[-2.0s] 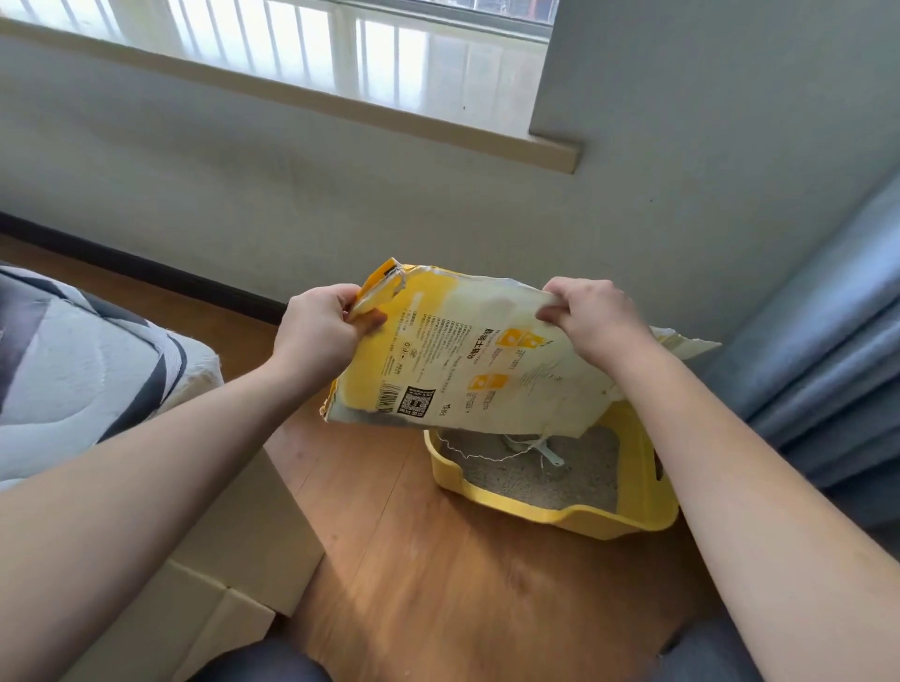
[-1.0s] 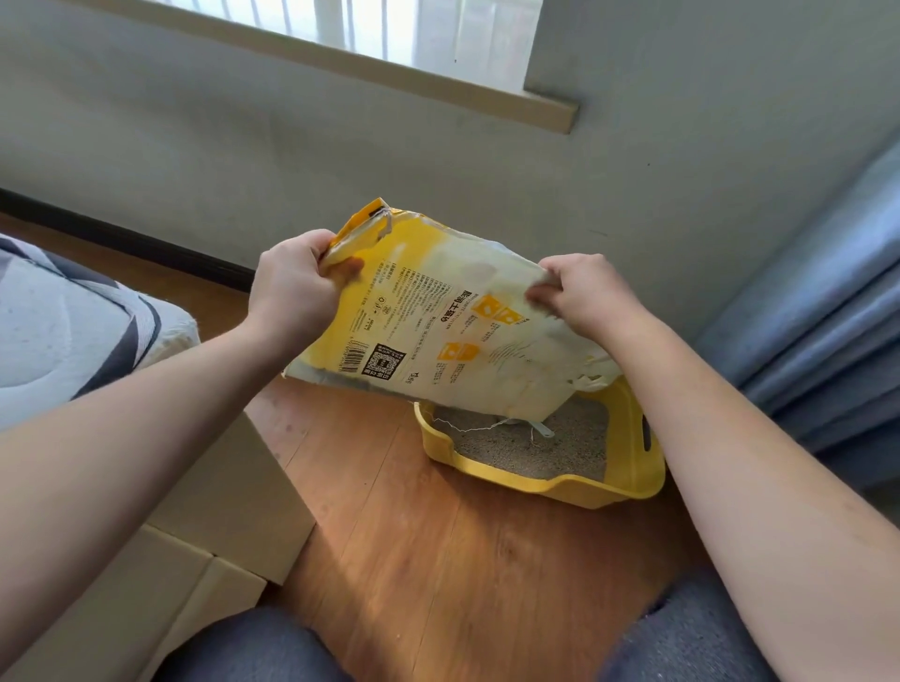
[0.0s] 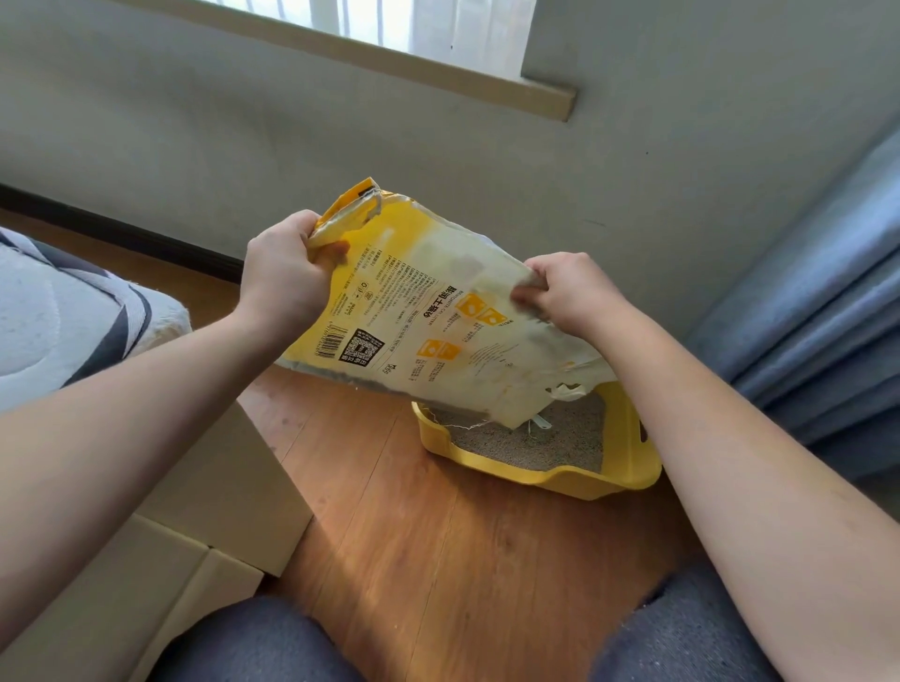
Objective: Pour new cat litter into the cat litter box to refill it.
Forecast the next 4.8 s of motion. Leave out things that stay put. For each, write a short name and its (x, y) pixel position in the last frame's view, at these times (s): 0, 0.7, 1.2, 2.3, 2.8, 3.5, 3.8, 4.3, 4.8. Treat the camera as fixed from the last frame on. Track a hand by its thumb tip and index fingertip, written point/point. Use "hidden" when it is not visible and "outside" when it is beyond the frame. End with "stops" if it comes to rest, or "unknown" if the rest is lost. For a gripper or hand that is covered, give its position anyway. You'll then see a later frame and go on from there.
yellow and white cat litter bag: (443, 312) (485, 329) (507, 341) (489, 328) (453, 299) (454, 299) (458, 308) (467, 316) (469, 315)
left hand: (343, 234)/(341, 252) (407, 273)/(401, 287) (433, 299)/(425, 303) (408, 277)/(396, 289) (364, 238)/(354, 256) (375, 249)/(371, 264) (391, 252)/(386, 262) (401, 263)/(399, 266) (397, 262)/(395, 267)
right hand: (515, 292)/(521, 301) (570, 301)/(567, 304) (579, 311)/(581, 314) (561, 292)/(560, 296) (534, 267)/(538, 277) (543, 268)/(544, 275) (551, 271)/(553, 281) (564, 282)/(561, 291) (567, 281)/(558, 287)

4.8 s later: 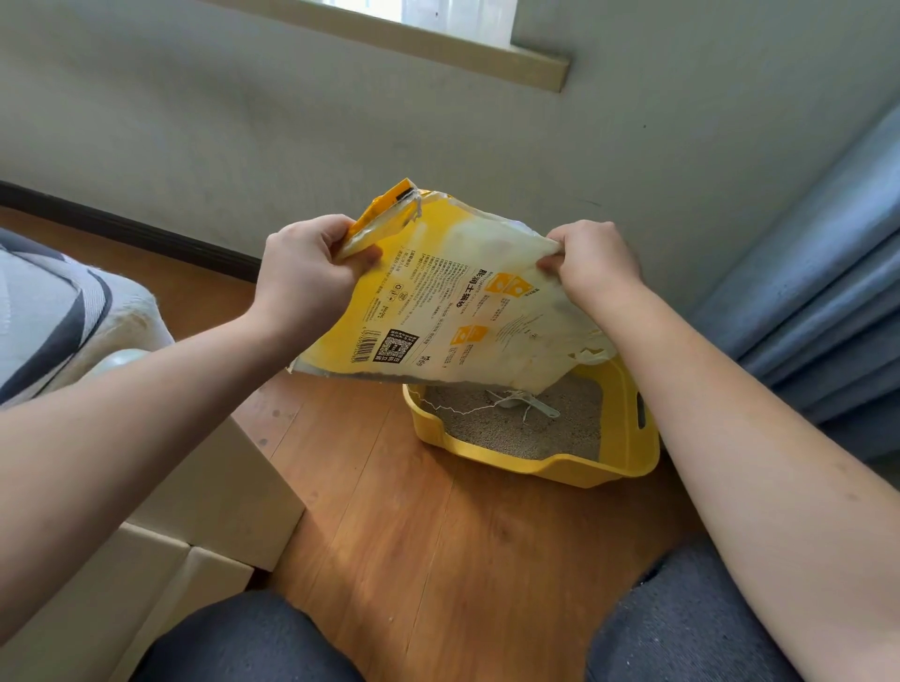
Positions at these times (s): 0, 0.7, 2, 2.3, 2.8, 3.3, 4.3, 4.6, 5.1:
yellow and white cat litter bag: (457, 298) (437, 293) (443, 328) (422, 343) (419, 299) (429, 268) (469, 259) (492, 248) hidden
left hand: (378, 241)/(377, 248) (335, 226)/(330, 244) (411, 296)/(404, 257) (394, 286)/(379, 309) (387, 249)/(382, 281) (385, 200)/(389, 227) (367, 278)/(367, 301) (337, 292)/(349, 312) unknown
right hand: (561, 262)/(552, 268) (523, 264)/(523, 274) (430, 248)/(432, 255) (432, 271)/(434, 252) (585, 208)/(557, 255) (548, 271)/(514, 282) (565, 288)/(556, 273) (615, 303)/(601, 270) unknown

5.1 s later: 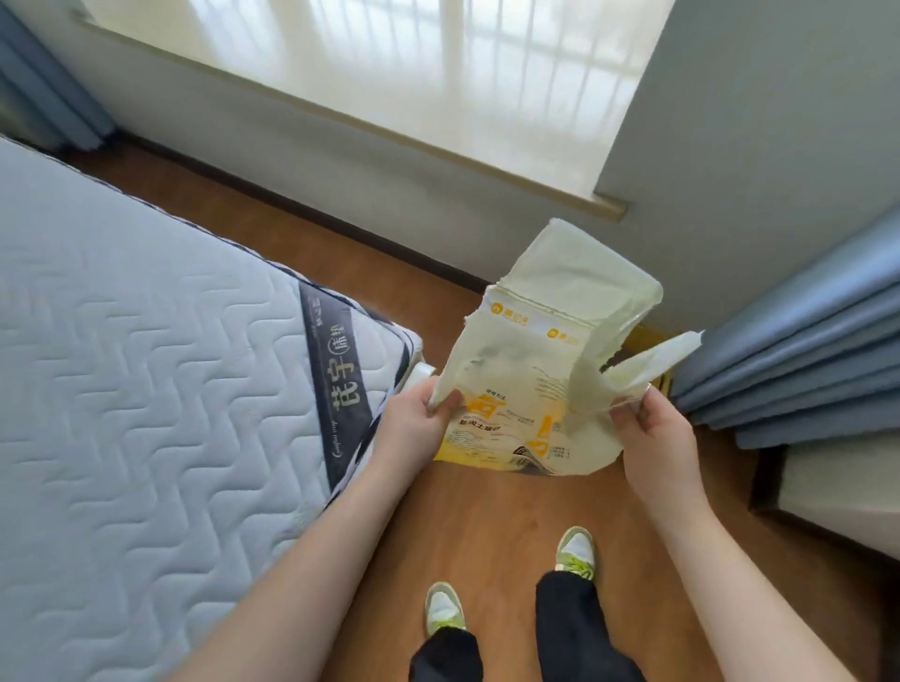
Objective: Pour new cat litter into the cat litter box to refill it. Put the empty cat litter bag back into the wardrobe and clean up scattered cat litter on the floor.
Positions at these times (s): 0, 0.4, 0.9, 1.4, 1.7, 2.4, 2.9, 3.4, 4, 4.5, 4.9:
yellow and white cat litter bag: (527, 380) (470, 373) hidden hidden hidden hidden hidden hidden hidden hidden hidden
left hand: (461, 387)/(460, 401) (316, 407)/(317, 420) unknown
right hand: (613, 398)/(597, 390) (761, 362)/(739, 322) unknown

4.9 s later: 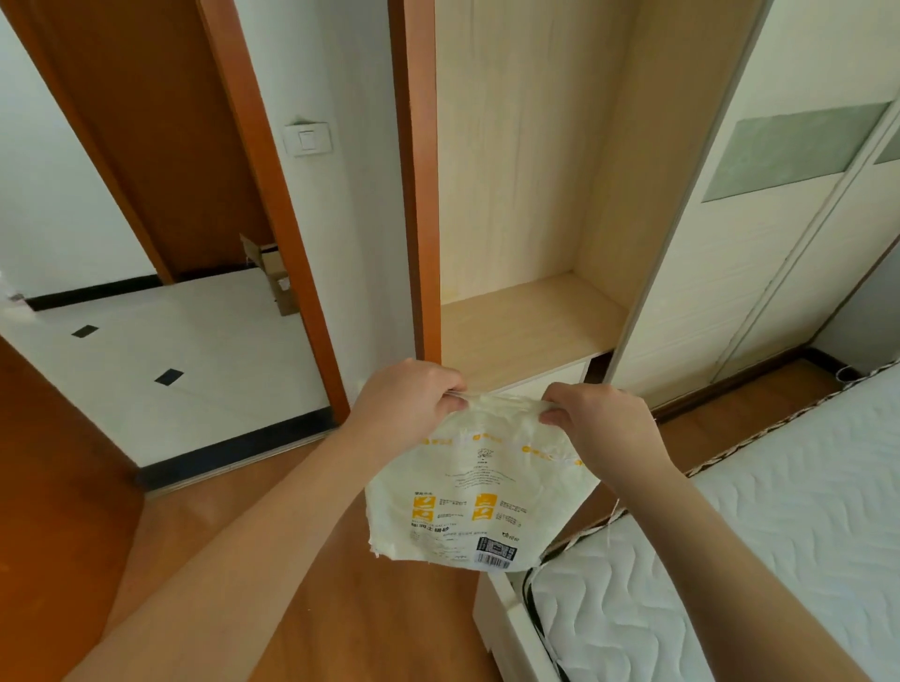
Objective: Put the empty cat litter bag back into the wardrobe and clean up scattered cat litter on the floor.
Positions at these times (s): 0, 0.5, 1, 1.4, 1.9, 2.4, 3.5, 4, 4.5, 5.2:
yellow and white cat litter bag: (475, 481) (508, 402) (521, 378) (549, 366) (554, 345) (547, 313) (537, 308) (559, 296) stops
left hand: (467, 392)/(463, 390) (494, 302)/(486, 307) (506, 261)/(497, 266) (533, 242)/(529, 248) (556, 245)/(561, 246) (558, 228)/(560, 229) (548, 238)/(556, 222) (560, 233)/(561, 225) (595, 230)/(593, 234) (712, 301)/(737, 303)
right hand: (541, 407)/(552, 412) (549, 311)/(554, 319) (552, 276)/(556, 285) (576, 259)/(576, 265) (592, 263)/(591, 269) (603, 248)/(596, 249) (575, 238)/(584, 226) (580, 220)/(587, 230) (612, 238)/(618, 247) (730, 306)/(756, 337)

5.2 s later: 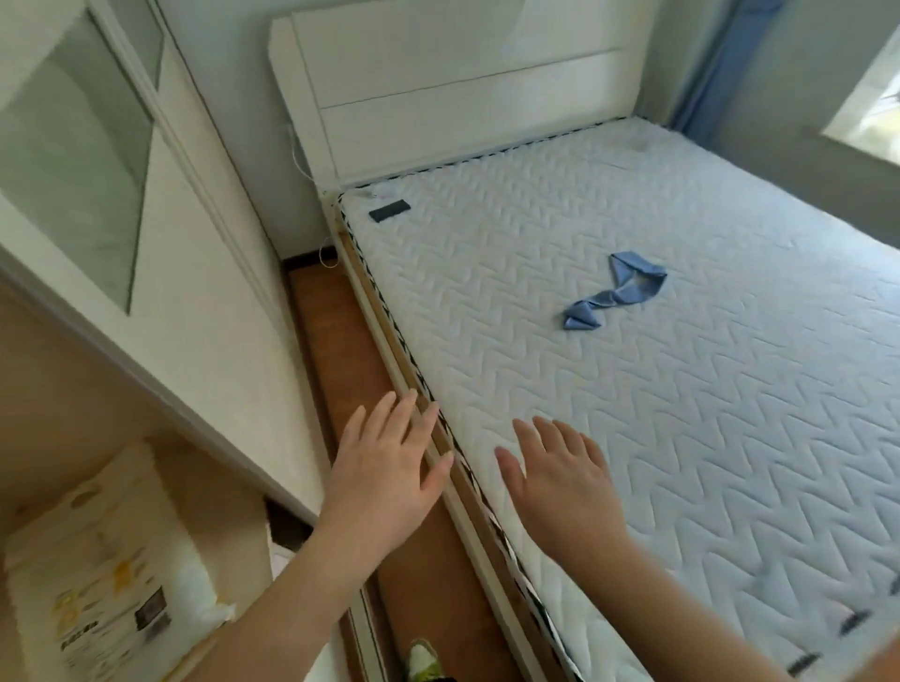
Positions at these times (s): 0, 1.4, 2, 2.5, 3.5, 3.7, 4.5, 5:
left hand: (450, 450)/(436, 401) outside outside unknown
right hand: (508, 447)/(514, 413) outside unknown

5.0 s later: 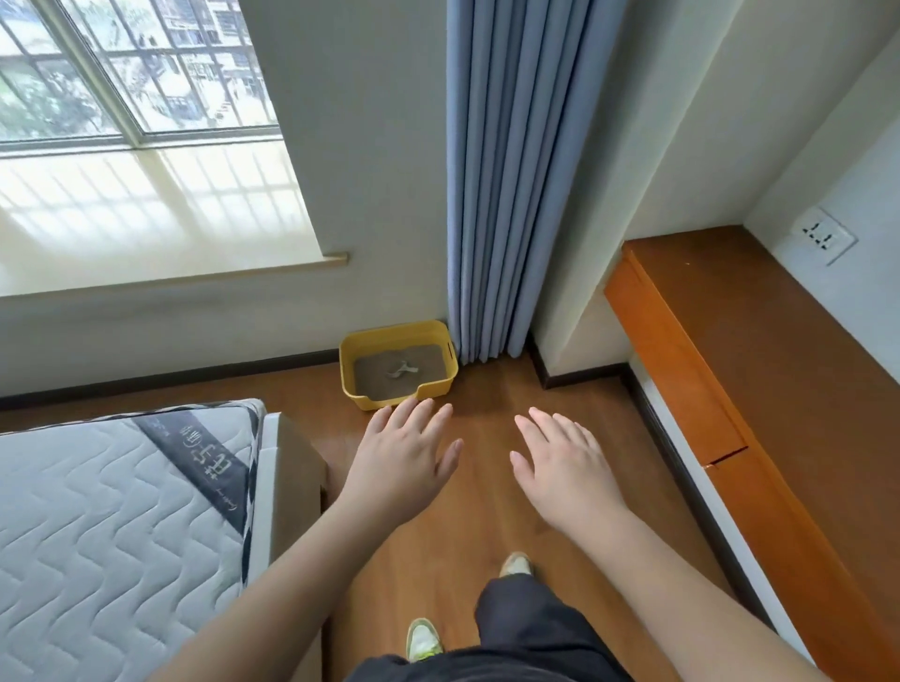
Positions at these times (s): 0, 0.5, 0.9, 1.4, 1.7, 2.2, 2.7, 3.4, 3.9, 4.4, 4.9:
left hand: (464, 436)/(451, 397) (491, 302)/(477, 291) (488, 306)/(474, 286) (478, 383)/(469, 367) (480, 403)/(471, 389) (478, 411)/(474, 398) (468, 402)/(465, 397) (454, 401)/(462, 400) (438, 404)/(450, 403) (441, 403)/(451, 402) (450, 403)/(462, 402)
right hand: (514, 446)/(519, 409) (522, 329)/(523, 312) (504, 323)/(505, 304) (495, 389)/(500, 370) (497, 394)/(502, 376) (490, 403)/(496, 385) (485, 395)/(484, 388) (460, 396)/(459, 398) (459, 392)/(458, 390) (451, 400)/(450, 401) (483, 392)/(484, 392)

